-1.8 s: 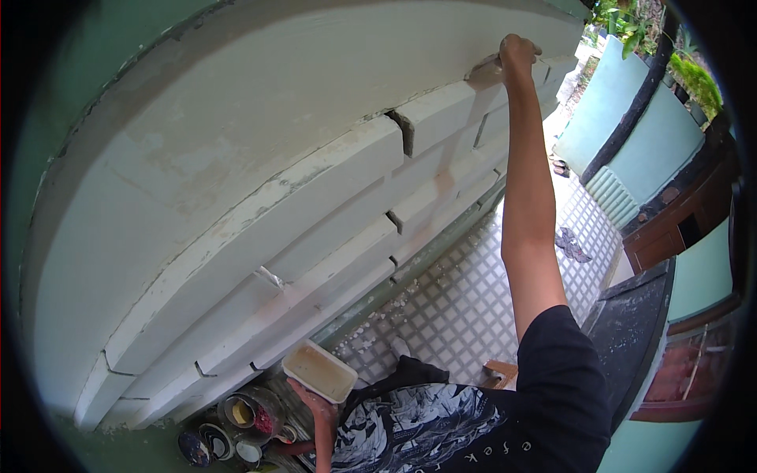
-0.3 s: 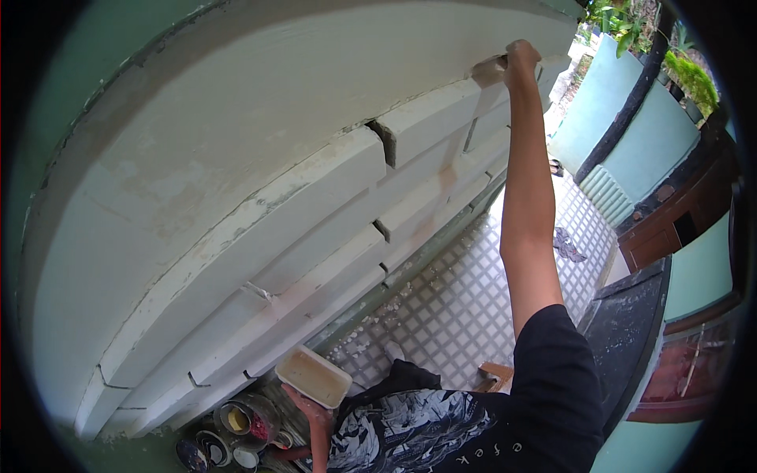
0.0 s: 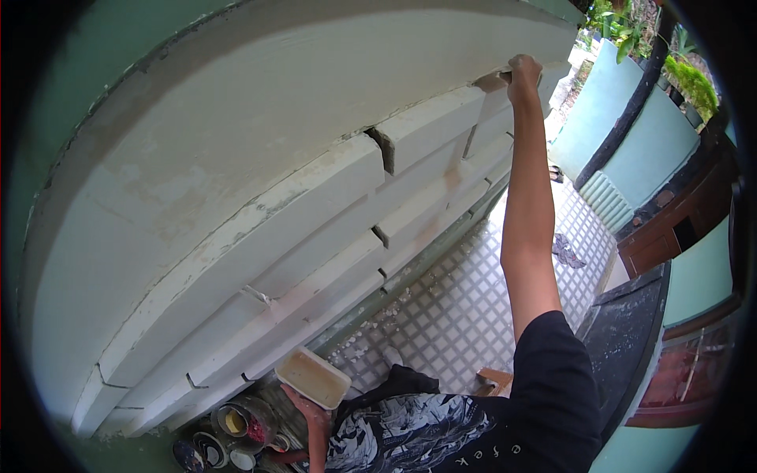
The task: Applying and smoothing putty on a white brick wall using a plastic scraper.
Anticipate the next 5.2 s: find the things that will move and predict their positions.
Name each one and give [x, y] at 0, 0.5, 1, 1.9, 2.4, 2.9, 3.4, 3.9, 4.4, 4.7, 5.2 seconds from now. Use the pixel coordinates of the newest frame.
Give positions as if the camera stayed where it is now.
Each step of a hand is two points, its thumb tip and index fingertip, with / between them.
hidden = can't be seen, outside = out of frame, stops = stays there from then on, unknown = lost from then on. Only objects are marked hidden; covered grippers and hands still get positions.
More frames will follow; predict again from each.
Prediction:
red plastic putty scraper: [500, 78] [463, 70] [306, 136] [147, 237] [108, 232] [134, 198] [155, 188] [152, 188] [231, 131] [93, 319] [141, 284]
white rectangular plastic putty tub: [313, 378] [317, 376] [313, 384] [294, 395] [291, 398] [288, 397] [286, 396] [279, 405] [282, 411] [286, 403] [287, 398]
left hand: [280, 389]/[293, 368] [285, 386]/[299, 366] [282, 394]/[297, 373] [264, 404]/[281, 382] [261, 408]/[277, 386] unknown
right hand: [515, 60]/[514, 62] [471, 104]/[512, 60] [325, 190]/[333, 149] [171, 251]/[134, 223] [145, 280]/[99, 254] [158, 201]/[153, 174] [188, 239]/[143, 193] [170, 239]/[158, 186] [214, 198]/[207, 148] [134, 325]/[101, 322] [185, 317]/[152, 286]

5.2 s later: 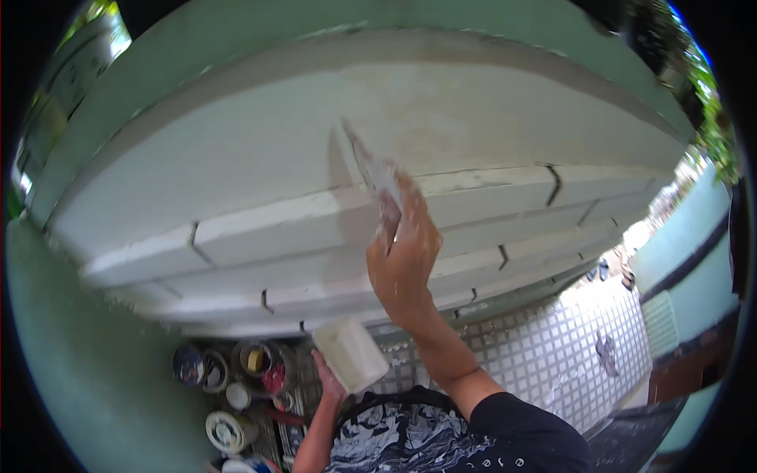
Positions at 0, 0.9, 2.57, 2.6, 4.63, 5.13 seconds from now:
red plastic putty scraper: [371, 168] [386, 313] [498, 186] [497, 172] [358, 151] [405, 105]
white rectangular plastic putty tub: [351, 355] [362, 326] [334, 374] [333, 374] hidden [336, 366]
left hand: [309, 351]/[339, 334] [335, 343]/[349, 319] [300, 376]/[323, 355] [299, 376]/[321, 356] unknown
right hand: [390, 218]/[393, 174] [389, 321]/[388, 299] [501, 220]/[506, 190] [513, 200]/[517, 172] [372, 206]/[368, 165] [397, 149]/[395, 115]

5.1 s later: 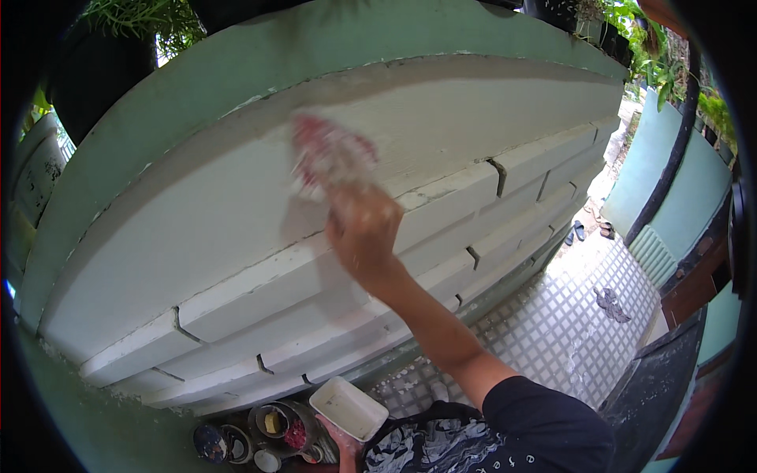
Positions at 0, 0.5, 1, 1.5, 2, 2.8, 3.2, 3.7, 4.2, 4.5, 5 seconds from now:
red plastic putty scraper: [329, 154] [388, 108] [399, 155] [398, 159] [422, 147] [416, 204] [388, 150] [499, 100] [512, 151] [362, 194] [304, 152]
white rectangular plastic putty tub: [349, 409] hidden hidden hidden hidden [362, 399] [358, 394] [369, 392] [377, 383] [380, 378] [368, 397]
right hand: [334, 197]/[322, 167] [412, 133]/[380, 123] [391, 204]/[393, 167] [394, 209]/[394, 175] [421, 195]/[420, 158] [404, 210]/[408, 186] [401, 189]/[411, 156] [493, 129]/[500, 104] [500, 174]/[507, 154] [390, 230]/[380, 198] [329, 194]/[291, 175]

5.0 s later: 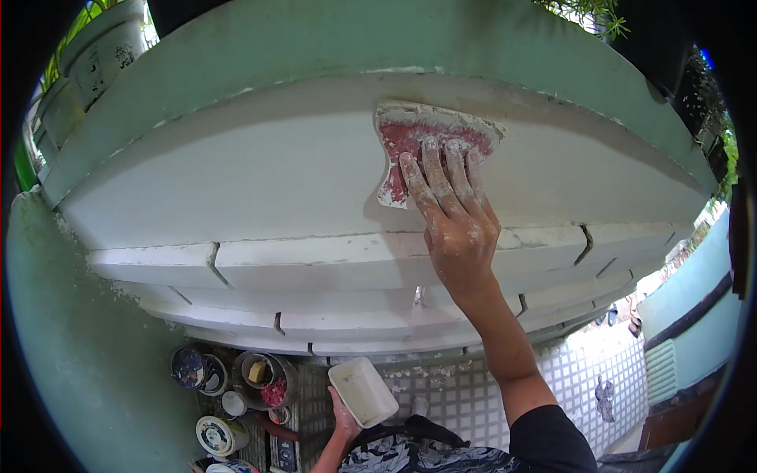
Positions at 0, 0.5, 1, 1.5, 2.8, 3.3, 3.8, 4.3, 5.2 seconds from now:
red plastic putty scraper: [428, 145] [433, 213] [476, 226] [422, 160] [580, 203] [571, 190] [580, 210] [509, 254] [503, 237]
white rectangular plastic putty tub: [363, 391] [362, 387] [353, 402] [334, 399] [319, 398] hidden hidden hidden [393, 379]
left hand: [327, 387]/[358, 373] [328, 378]/[361, 369] [318, 391]/[348, 385] [299, 391]/[329, 381] [285, 394]/[310, 381] unknown
right hand: [435, 199]/[407, 164] [461, 258]/[430, 229] [498, 240]/[514, 201] [442, 223]/[435, 165] [554, 233]/[582, 207] [540, 216]/[564, 179] [550, 231]/[569, 207] [511, 267]/[522, 243] [520, 266]/[529, 241]

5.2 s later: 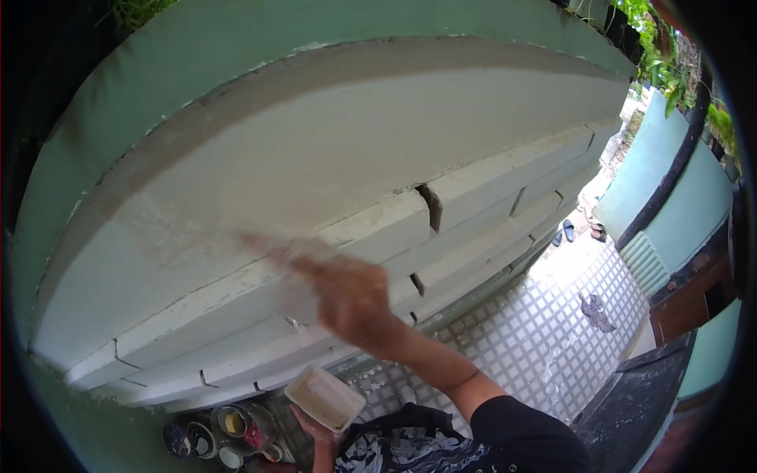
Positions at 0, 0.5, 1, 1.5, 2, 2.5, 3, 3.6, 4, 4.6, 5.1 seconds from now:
red plastic putty scraper: [290, 258] [364, 217] [332, 361] [316, 395] [292, 409] [284, 387] [146, 240] [154, 294] [130, 277] [141, 278] [127, 288]
white rectangular plastic putty tub: [325, 399] [343, 394] [310, 380] [305, 400] [281, 409] [286, 442] [276, 441] [273, 441] [274, 439] [275, 431] [281, 428]
left hand: [288, 407]/[311, 382] [304, 404]/[324, 378] [274, 403]/[294, 371] [281, 418]/[296, 395] [259, 424]/[278, 405] [254, 445]/[273, 427] [243, 447]/[262, 428] [243, 446]/[261, 429] [243, 442]/[261, 426] [244, 434]/[263, 419] [247, 430]/[269, 414]
right hand: [333, 277]/[324, 249] [385, 240]/[370, 202] [346, 363]/[344, 346] [323, 400]/[317, 386] [302, 409]/[301, 392] [294, 398]/[299, 374] [177, 279]/[140, 252] [184, 309]/[147, 279] [164, 300]/[124, 265] [176, 306]/[142, 284] [155, 316]/[124, 290]

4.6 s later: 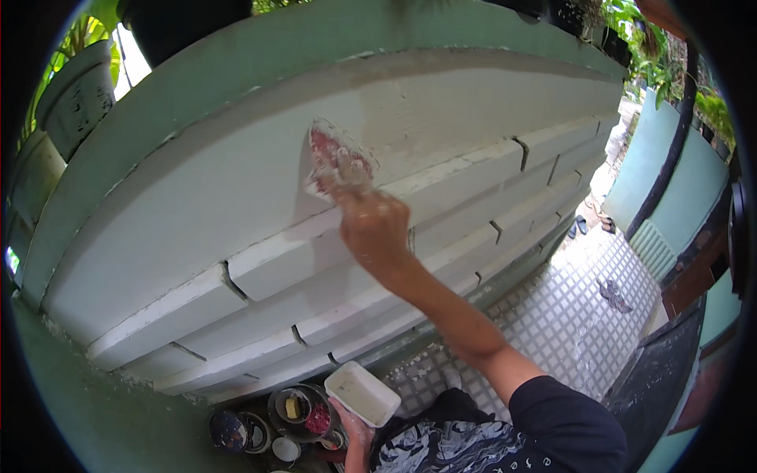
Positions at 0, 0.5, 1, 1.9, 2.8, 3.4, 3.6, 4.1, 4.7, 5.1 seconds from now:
red plastic putty scraper: [336, 161] [314, 169] [329, 173] [479, 154] [414, 144] [415, 145] [421, 149] [460, 140] [498, 122] [510, 121]
white rectangular plastic putty tub: [363, 394] [373, 385] [375, 387] [393, 379] [392, 384] [389, 393] [389, 392] [391, 387] [391, 386] [389, 381]
left hand: [328, 401]/[347, 383] [338, 392]/[357, 375] [341, 395]/[361, 377] [359, 387]/[376, 369] [358, 395]/[373, 377] [355, 403]/[370, 382] [356, 401]/[371, 381] [360, 397]/[374, 378] [359, 397]/[372, 377] [359, 391]/[371, 371]
right hand: [365, 193]/[345, 162] [337, 202]/[313, 169] [354, 211]/[344, 162] [490, 162]/[524, 121] [412, 142]/[414, 126] [429, 141]/[424, 128] [436, 144]/[428, 132] [464, 138]/[464, 123] [503, 122]/[500, 110] [515, 119]/[510, 107]

